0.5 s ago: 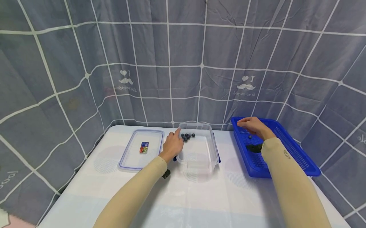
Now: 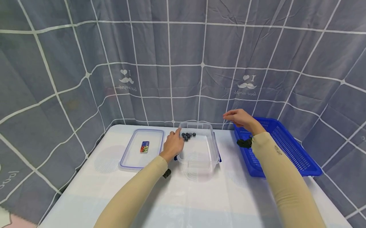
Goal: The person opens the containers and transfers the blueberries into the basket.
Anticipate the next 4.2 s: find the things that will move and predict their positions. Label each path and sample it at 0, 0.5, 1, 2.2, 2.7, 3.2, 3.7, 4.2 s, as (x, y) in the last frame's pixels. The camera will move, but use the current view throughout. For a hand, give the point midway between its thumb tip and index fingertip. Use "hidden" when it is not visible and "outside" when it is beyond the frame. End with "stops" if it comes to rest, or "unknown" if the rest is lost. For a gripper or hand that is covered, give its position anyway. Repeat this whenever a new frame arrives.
right hand: (222, 117) (207, 117) (192, 122) (185, 136) stops

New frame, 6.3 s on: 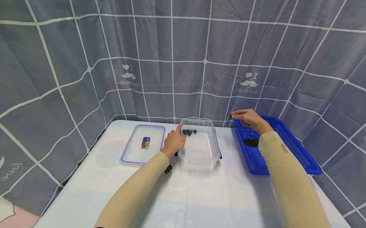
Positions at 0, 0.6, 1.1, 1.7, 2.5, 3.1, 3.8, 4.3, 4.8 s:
blueberry: (230, 116) (250, 126) (255, 137) (251, 144) stops
right hand: (230, 115) (249, 126) (254, 139) (252, 139) (224, 118) (202, 119) (190, 126) (189, 134) (189, 135)

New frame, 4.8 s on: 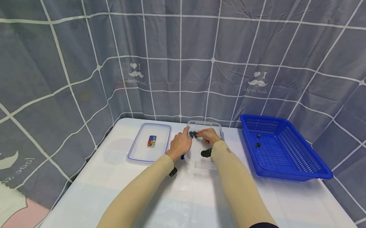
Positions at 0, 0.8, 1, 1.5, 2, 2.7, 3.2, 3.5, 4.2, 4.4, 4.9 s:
blueberry: (196, 137) (196, 137) (196, 137) (195, 133) (198, 123) (213, 116) (236, 118) (248, 122) (259, 138) (260, 142) (259, 144)
right hand: (195, 135) (194, 137) (194, 137) (194, 133) (196, 123) (212, 116) (234, 117) (246, 123) (259, 139) (260, 142) (257, 139)

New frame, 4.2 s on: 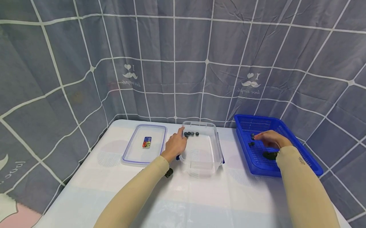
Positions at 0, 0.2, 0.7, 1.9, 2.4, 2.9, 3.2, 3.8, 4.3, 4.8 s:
right hand: (253, 139) (254, 142) (251, 139) (211, 123) (199, 124) (194, 127) (195, 129) (195, 135) stops

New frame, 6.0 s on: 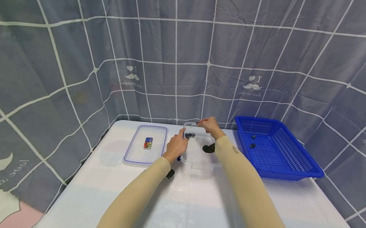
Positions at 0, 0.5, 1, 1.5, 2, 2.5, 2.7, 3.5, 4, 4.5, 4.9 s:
blueberry: (197, 124) (208, 116) (229, 117) (245, 126) (253, 138) (254, 145) (253, 150) stops
right hand: (196, 124) (208, 117) (229, 118) (244, 126) (253, 140) (257, 143) (256, 140) (231, 124) (216, 123) (199, 126) (191, 131)

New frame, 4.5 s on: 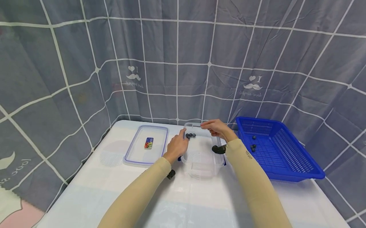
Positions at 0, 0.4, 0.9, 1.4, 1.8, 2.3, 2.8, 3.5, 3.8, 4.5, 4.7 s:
blueberry: (189, 137) (189, 137) (189, 137) (189, 137) (189, 137) hidden hidden (191, 136) (197, 131) (218, 122) (226, 121)
right hand: (199, 126) (192, 131) (190, 136) (187, 139) (186, 140) (186, 141) (186, 141) (190, 137) (195, 131) (217, 122) (225, 122)

